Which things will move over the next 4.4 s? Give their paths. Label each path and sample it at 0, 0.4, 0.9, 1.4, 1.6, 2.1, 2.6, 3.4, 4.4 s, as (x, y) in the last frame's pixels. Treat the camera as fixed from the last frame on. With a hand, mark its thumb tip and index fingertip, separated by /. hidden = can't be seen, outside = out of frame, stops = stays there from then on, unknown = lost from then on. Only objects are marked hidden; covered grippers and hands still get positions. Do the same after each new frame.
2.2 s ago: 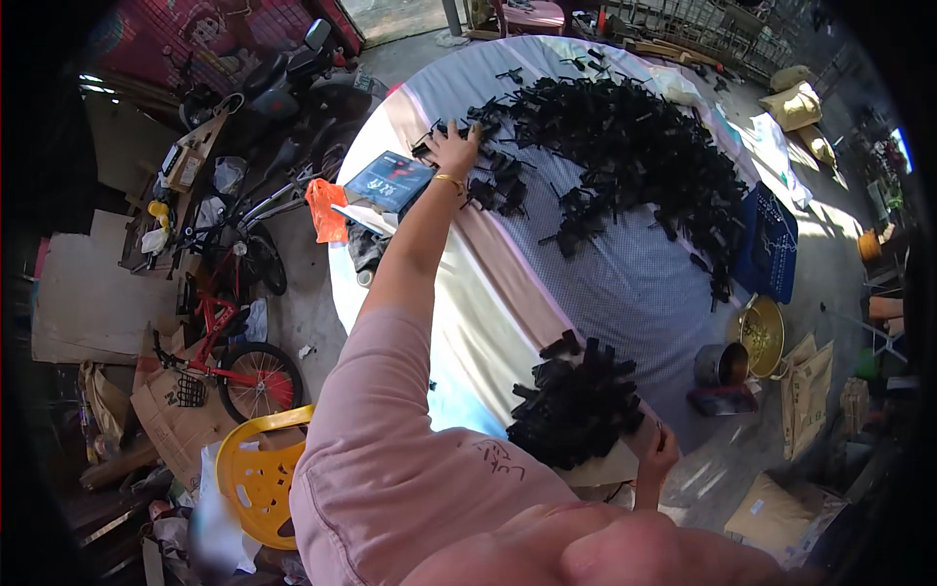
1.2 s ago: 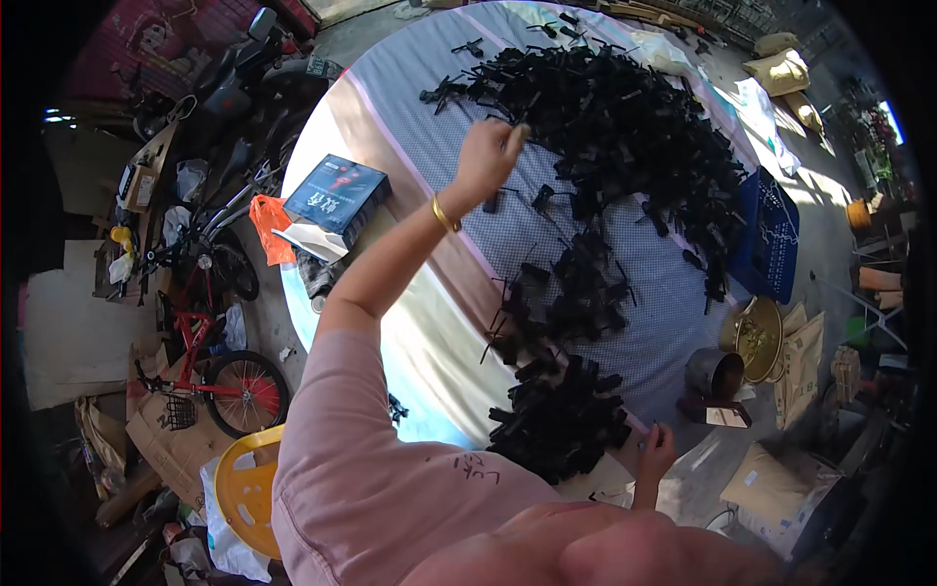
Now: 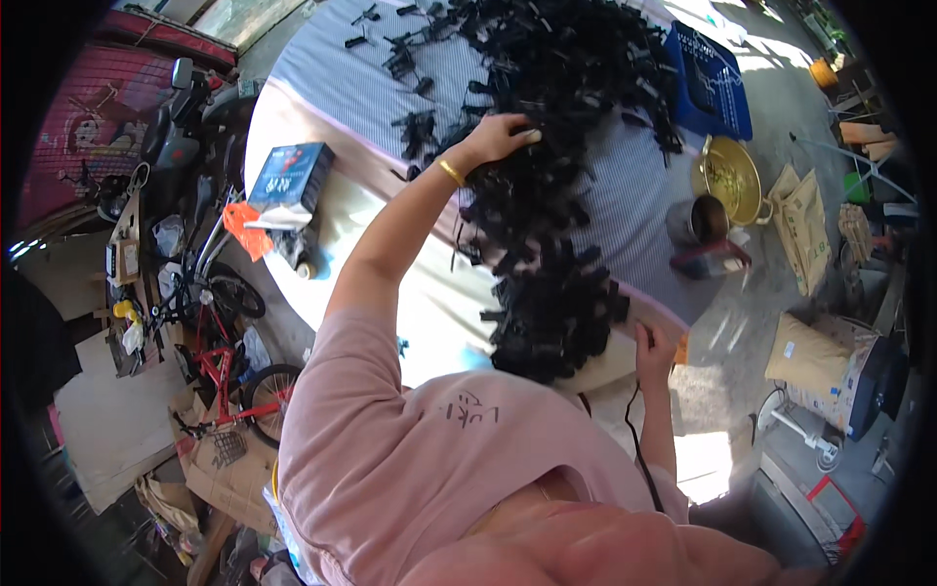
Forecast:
small metal trimming tool: (649, 337) (661, 343) (630, 354) (589, 366) (570, 372) (553, 367) (593, 373) (567, 356) (576, 340)
bunch of black plastic parts: (520, 158) (539, 219) (539, 219) hidden hidden hidden hidden hidden hidden
black plastic part: hidden hidden (610, 354) (570, 401) (552, 382) (526, 378) (557, 363) (551, 359) hidden
left hand: (534, 133)/(527, 123) (541, 145)/(533, 124) (605, 371)/(615, 341) (565, 414)/(566, 397) (553, 397)/(546, 378) (541, 376)/(533, 363) (541, 362)/(551, 343) (565, 364)/(555, 346) (470, 253)/(480, 232)
right hand: (640, 327)/(643, 329) (653, 331)/(655, 323) (624, 355)/(624, 335) (580, 397)/(577, 385) (578, 377)/(572, 371) (555, 374)/(551, 375) (584, 381)/(582, 367) (574, 358)/(565, 362) (578, 343)/(571, 336)

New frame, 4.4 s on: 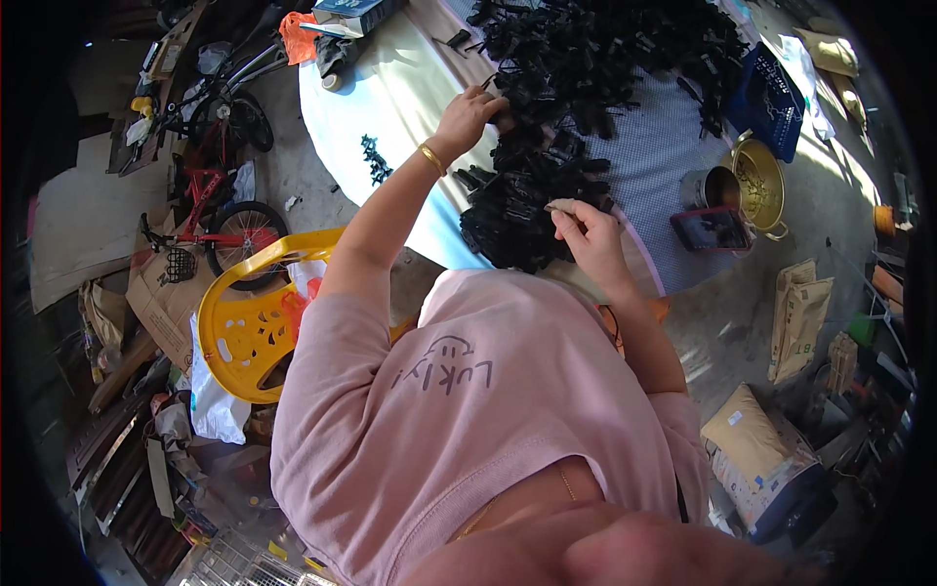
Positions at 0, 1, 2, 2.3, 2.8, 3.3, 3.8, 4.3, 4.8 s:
small metal trimming tool: (556, 211) (569, 198) (566, 226) (583, 212) (559, 222) (564, 212) (564, 231) (574, 223) (586, 215)
black plastic part: (493, 94) (550, 197) (542, 205) (565, 223) (545, 217) (472, 178) (454, 177) (436, 177) (436, 177)
black plastic part: hidden hidden hidden hidden (497, 115) (497, 115) (495, 106) (567, 201) (566, 209)
left hand: (488, 113)/(506, 98) (551, 215)/(548, 178) (527, 185)/(547, 175) (557, 239)/(569, 205) (553, 232)/(554, 201) (486, 189)/(486, 162) (497, 113)/(492, 97) (558, 201)/(559, 186) (568, 234)/(570, 173)
right hand: (557, 213)/(552, 207) (571, 206)/(565, 203) (568, 227)/(574, 210) (559, 227)/(571, 213) (562, 224)/(552, 230) (568, 216)/(560, 212) (568, 235)/(563, 228) (577, 212)/(581, 197) (575, 215)/(578, 210)

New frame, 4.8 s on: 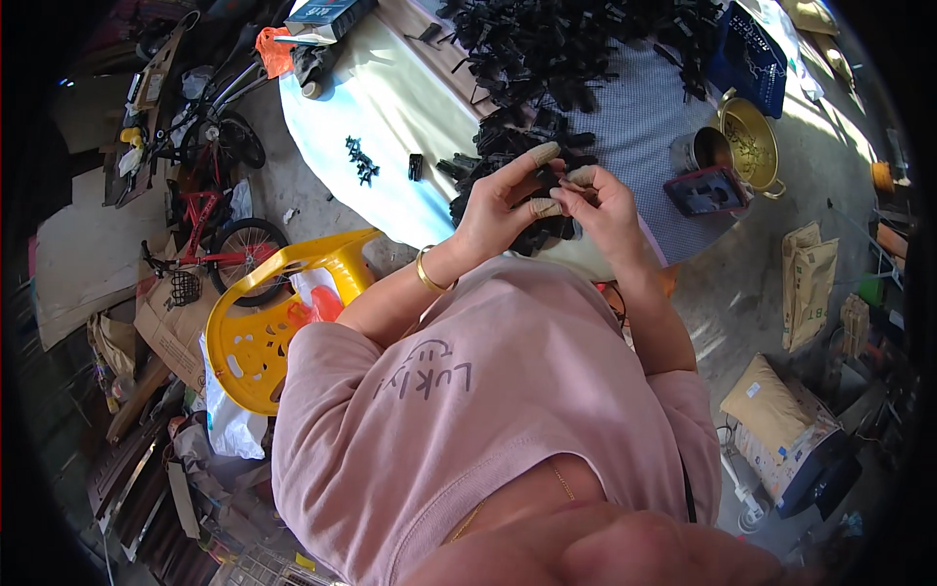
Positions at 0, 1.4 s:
black plastic part: (548, 180) (551, 213)
left hand: (553, 206)/(548, 145) (525, 248)/(539, 175)
right hand: (560, 187)/(562, 182) (559, 207)/(559, 193)

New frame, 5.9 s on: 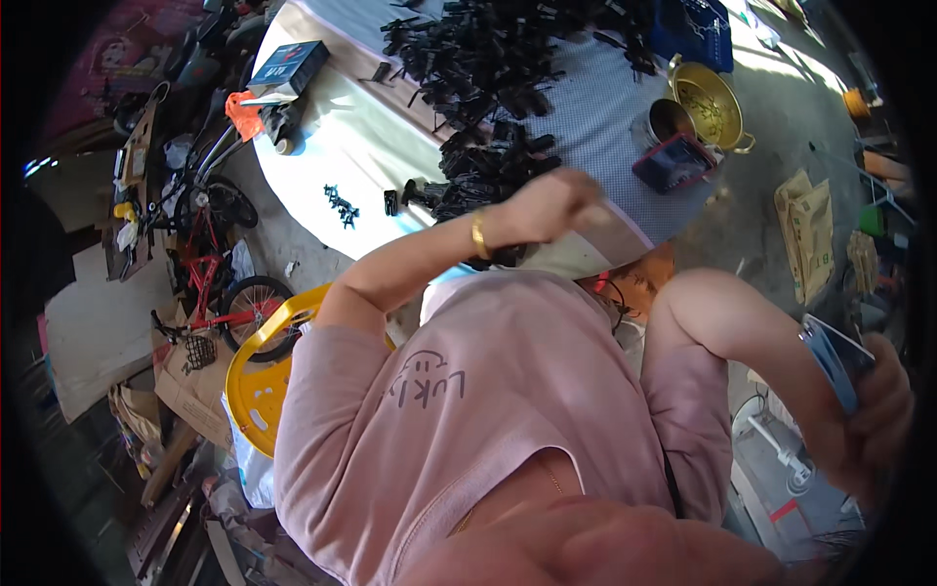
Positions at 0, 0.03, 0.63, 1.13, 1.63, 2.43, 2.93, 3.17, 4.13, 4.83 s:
small metal trimming tool: (840, 343) (831, 319) (546, 214) (531, 158) (531, 178) (504, 194) (522, 204) (540, 199) (504, 209) (524, 214)
black plastic part: hidden hidden (469, 128) (505, 170) (508, 181) (472, 204) (496, 213) (512, 219) (486, 209) hidden
left hand: (594, 223)/(602, 204) (566, 195)/(573, 178) (470, 128)/(463, 121) (484, 166)/(496, 166) (501, 211)/(514, 176) (494, 205)/(489, 179) (509, 236)/(503, 176) (488, 244)/(499, 195) (494, 215)/(492, 196) (436, 150)/(429, 138)

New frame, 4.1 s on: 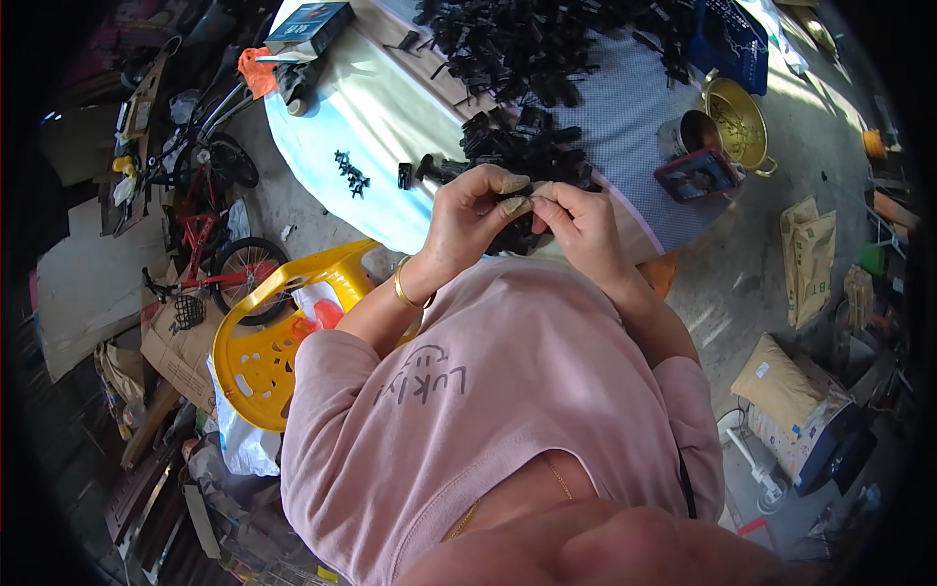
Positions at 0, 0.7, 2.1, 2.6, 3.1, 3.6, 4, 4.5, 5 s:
small metal trimming tool: (533, 198) (547, 204) (543, 176) (536, 192) (541, 193) (547, 194) (552, 194) (541, 189) (532, 192)
black plastic part: hidden hidden (526, 177) (522, 185) (514, 188) (537, 218) (526, 205) (515, 186) (502, 195)
left hand: (522, 203)/(522, 182) (459, 125)/(453, 112) (536, 195)/(538, 160) (535, 201)/(532, 168) (533, 205)/(522, 166) (509, 254)/(531, 191) (521, 223)/(520, 211) (530, 196)/(532, 170) (515, 195)/(516, 173)
right hand: (539, 200)/(534, 206) (546, 209)/(541, 200) (551, 180)/(539, 184) (546, 194)/(535, 190) (544, 191)/(537, 193) (549, 217)/(549, 199) (544, 204)/(543, 189) (552, 191)/(546, 192) (531, 196)/(525, 202)

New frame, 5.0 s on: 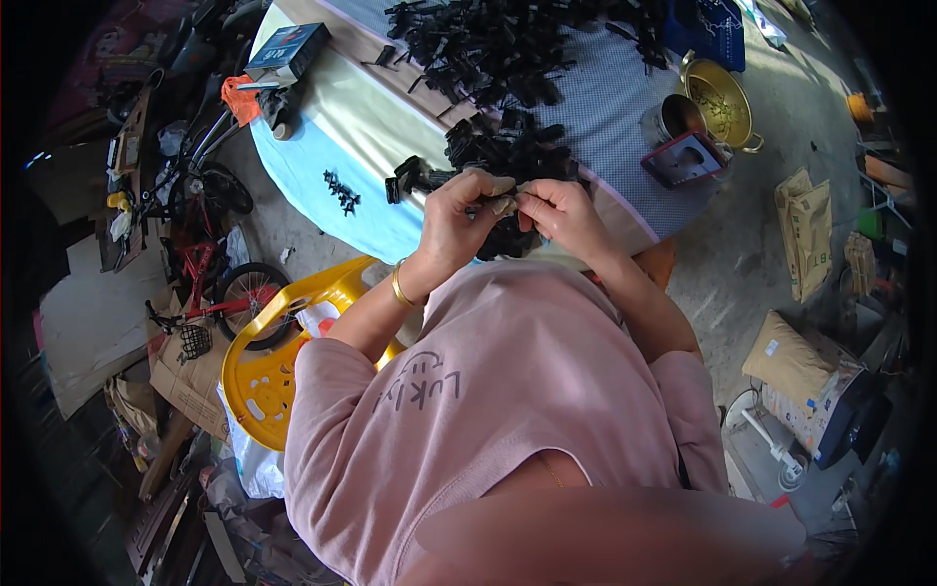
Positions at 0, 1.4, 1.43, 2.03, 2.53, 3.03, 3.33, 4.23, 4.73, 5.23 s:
small metal trimming tool: (520, 195) (535, 192) (539, 181) (526, 174) (523, 176) (517, 182) (520, 187) (543, 176) (525, 188) (527, 190)
black plastic part: hidden (438, 87) (440, 99) (509, 191) (503, 168) (498, 176) (490, 189) (512, 189) (506, 183) (457, 154)
left hand: (503, 200)/(502, 177) (448, 98)/(447, 91) (450, 101)/(454, 95) (501, 194)/(522, 170) (505, 184)/(507, 151) (509, 188)/(505, 161) (511, 193)/(504, 157) (509, 207)/(504, 194) (513, 197)/(511, 171) (460, 170)/(459, 140)
right hand: (519, 199)/(514, 206) (530, 204)/(530, 190) (532, 194)/(534, 177) (516, 188)/(509, 173) (537, 182)/(523, 173) (524, 189)/(514, 184) (530, 188)/(519, 187) (534, 188)/(529, 173) (530, 192)/(524, 192) (524, 195)/(521, 194)

